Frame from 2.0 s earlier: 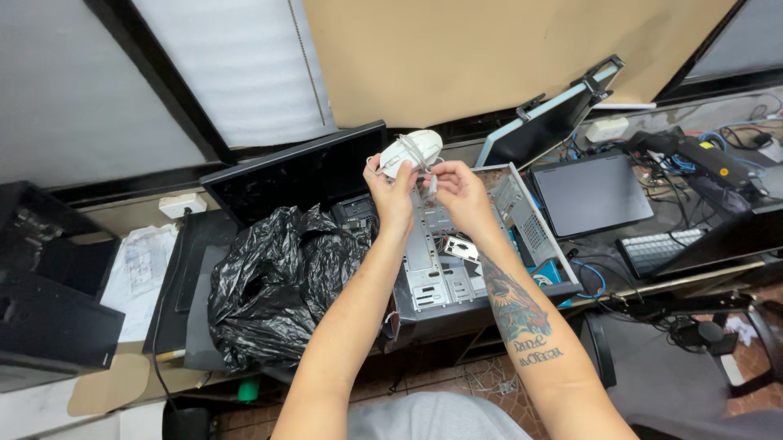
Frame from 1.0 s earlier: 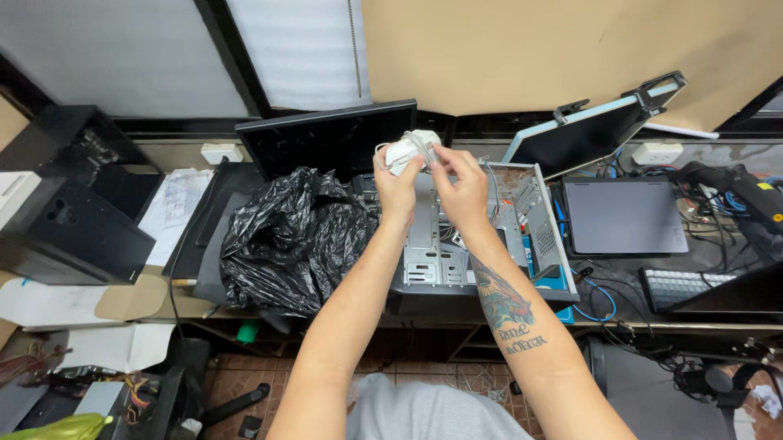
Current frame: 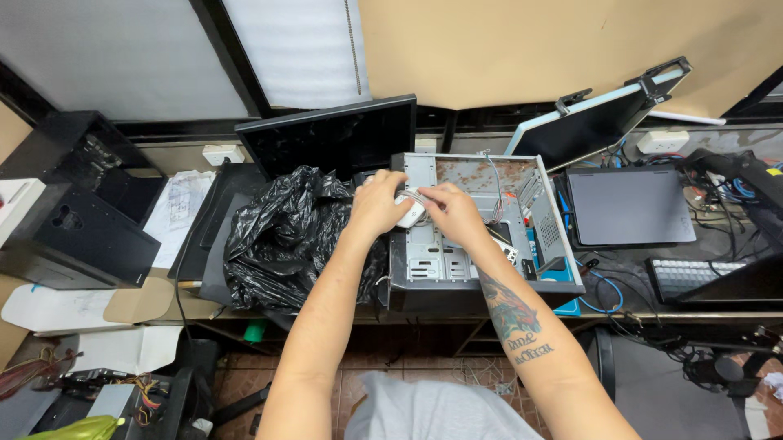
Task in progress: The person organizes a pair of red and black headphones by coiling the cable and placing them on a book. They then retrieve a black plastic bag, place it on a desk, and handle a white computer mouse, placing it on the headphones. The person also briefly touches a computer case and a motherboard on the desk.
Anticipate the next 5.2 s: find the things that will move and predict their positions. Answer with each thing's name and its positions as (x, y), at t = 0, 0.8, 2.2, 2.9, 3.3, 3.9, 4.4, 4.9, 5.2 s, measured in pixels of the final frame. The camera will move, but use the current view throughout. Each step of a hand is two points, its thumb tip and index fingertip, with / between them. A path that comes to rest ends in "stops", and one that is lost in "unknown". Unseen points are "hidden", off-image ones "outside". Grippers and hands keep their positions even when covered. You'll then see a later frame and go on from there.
white wired computer mouse: (410, 208) (411, 209) (411, 211) (410, 203) (415, 201) (419, 204) (413, 201) (315, 186) (219, 210)
left hand: (409, 200)/(403, 186) (408, 192)/(410, 187) (417, 195)/(420, 196) (415, 220)/(407, 185) (413, 218)/(410, 188) (415, 219)/(413, 190) (409, 225)/(397, 183) (323, 207)/(288, 178) (226, 240)/(190, 214)
right hand: (426, 204)/(420, 190) (426, 196)/(417, 187) (428, 200)/(423, 193) (431, 210)/(430, 196) (430, 205)/(429, 194) (429, 210)/(428, 193) (422, 225)/(428, 185) (328, 215)/(353, 169) (219, 230)/(247, 182)

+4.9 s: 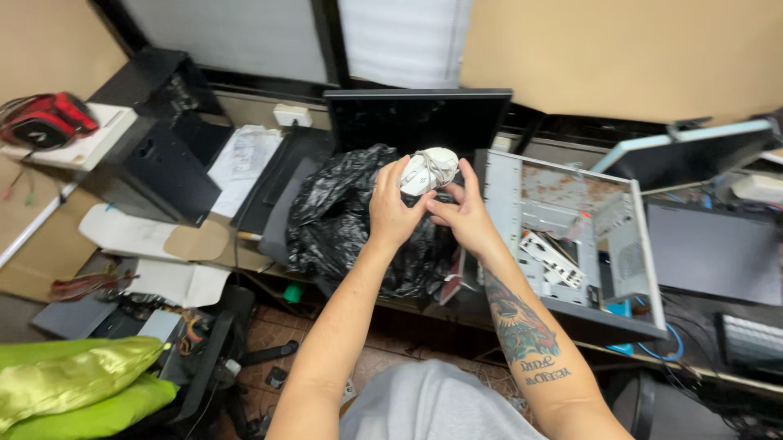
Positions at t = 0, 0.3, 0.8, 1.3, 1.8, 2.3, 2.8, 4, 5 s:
white wired computer mouse: (428, 171) (332, 174) (204, 177) (154, 154) (76, 123) (17, 85) (35, 91) (115, 84) (323, 147)
red and black wired headphones: (47, 121) (47, 121) (47, 121) (47, 121) (47, 121) (44, 99) (70, 109) (159, 106) (336, 164)
left hand: (433, 194)/(408, 158) (331, 206)/(304, 173) (204, 204)/(182, 187) (157, 176)/(141, 171) (83, 139)/(63, 134) (3, 97)/outside outside (93, 96)/(74, 81) (298, 162)/(296, 149)
right hand: (434, 203)/(465, 162) (324, 194)/(357, 152) (204, 193)/(223, 161) (168, 174)/(169, 133) (105, 146)/(92, 112) (24, 105)/(21, 77) (32, 116)/(24, 68) (148, 134)/(147, 104) (326, 200)/(336, 176)

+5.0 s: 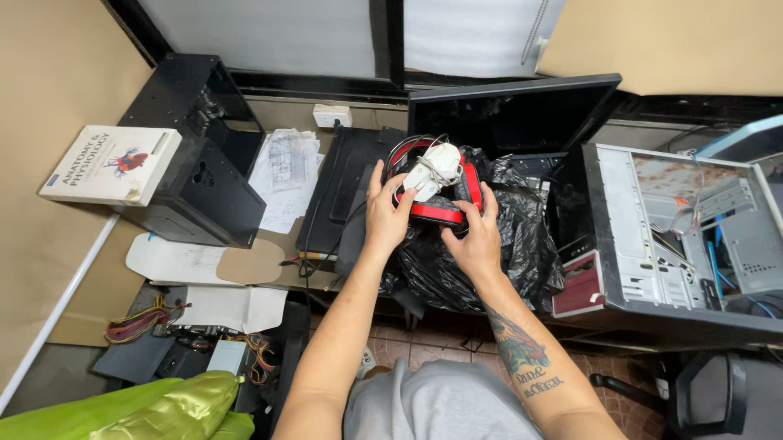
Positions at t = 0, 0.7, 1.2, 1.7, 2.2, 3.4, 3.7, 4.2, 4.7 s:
white wired computer mouse: (432, 171) (333, 176) (347, 180) stops
red and black wired headphones: (433, 183) (417, 183) (386, 190) (419, 156) (543, 221) (732, 335) (720, 346) (712, 340) (664, 358)
left hand: (412, 192)/(405, 177) (321, 189)/(322, 187) (340, 191)/(331, 194) (348, 153)/(380, 150) (487, 234)/(529, 205) (677, 329)/(666, 325) (671, 362)/(667, 347) (634, 321)/(637, 294) (658, 338)/(656, 310)
right hand: (445, 230)/(458, 204) (428, 228)/(437, 201) (397, 230)/(406, 204) (420, 210)/(442, 182) (563, 294)/(591, 257) (740, 416)/outside (708, 413)/(770, 400) (711, 417)/(776, 400) (756, 422)/outside

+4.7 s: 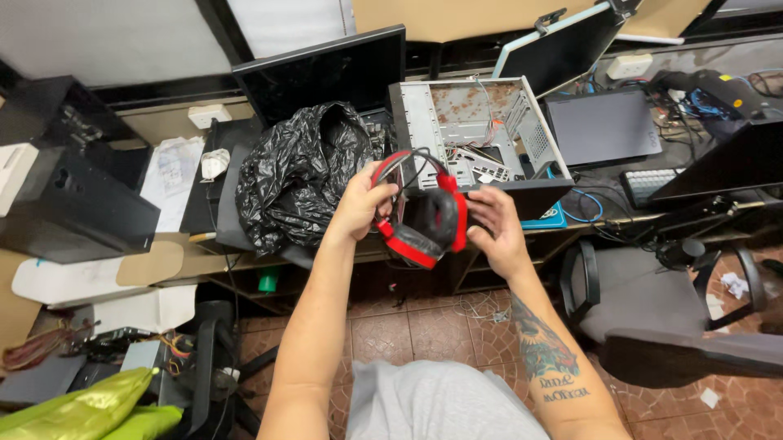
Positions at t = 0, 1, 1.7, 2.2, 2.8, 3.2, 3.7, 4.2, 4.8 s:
red and black wired headphones: (420, 210) (390, 243) (316, 210) (312, 181) (318, 169) (332, 179) (330, 173) (372, 144) (377, 155)
left hand: (397, 190)/(398, 173) (353, 193)/(368, 204) (315, 190)/(320, 186) (274, 165)/(282, 156) (257, 171)/(261, 157) (302, 210)/(292, 164) (352, 228)/(302, 168) (348, 188)/(344, 169) (369, 184)/(367, 176)
right hand: (467, 229)/(484, 189) (447, 178)/(445, 185) (415, 208)/(410, 215) (372, 259)/(372, 249) (366, 221)/(359, 198) (381, 191)/(369, 188) (378, 188)/(347, 201) (361, 200)/(355, 198) (377, 220)/(374, 214)

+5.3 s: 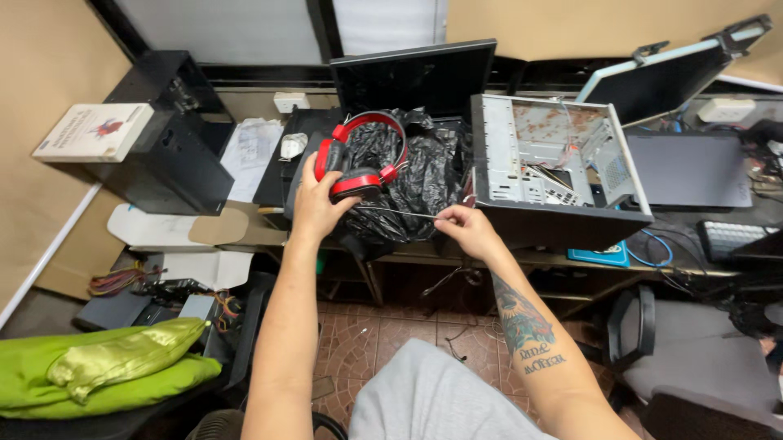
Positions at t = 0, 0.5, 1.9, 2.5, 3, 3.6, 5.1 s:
red and black wired headphones: (361, 156) (247, 159) (378, 160) (400, 202) (422, 234) (385, 178) (391, 191)
left hand: (357, 201)/(339, 176) (263, 200)/(237, 184) (372, 207)/(355, 182) (371, 237)/(371, 207) (369, 258)/(383, 231) (375, 214)/(358, 191) (378, 224)/(366, 195)
right hand: (438, 224)/(438, 222) (424, 205)/(422, 202) (424, 224)/(422, 224) (448, 189)/(449, 184) (446, 189)/(445, 190) (427, 212)/(429, 217) (462, 220)/(461, 221)

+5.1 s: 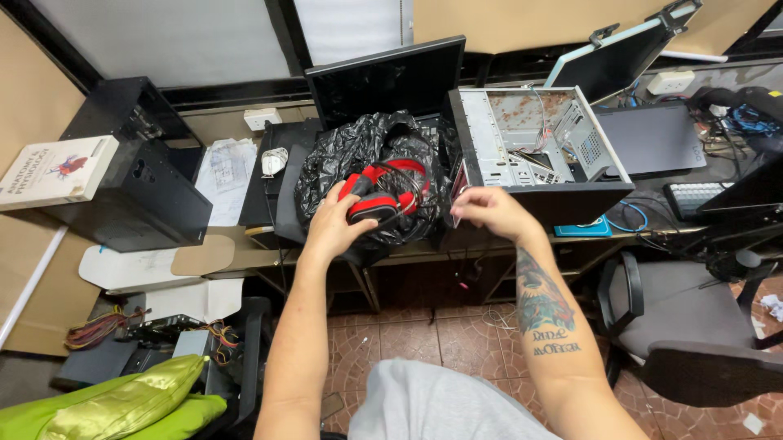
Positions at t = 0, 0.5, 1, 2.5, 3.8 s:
red and black wired headphones: (384, 193) (437, 246) (387, 185) (424, 255) (423, 235)
left hand: (375, 226)/(359, 200) (391, 264)/(402, 240) (380, 218)/(362, 192) (390, 268)/(394, 247) (385, 253)/(394, 232)
right hand: (457, 212)/(456, 213) (453, 196)/(451, 199) (436, 226)/(429, 227) (465, 193)/(455, 188) (466, 203)/(448, 205)

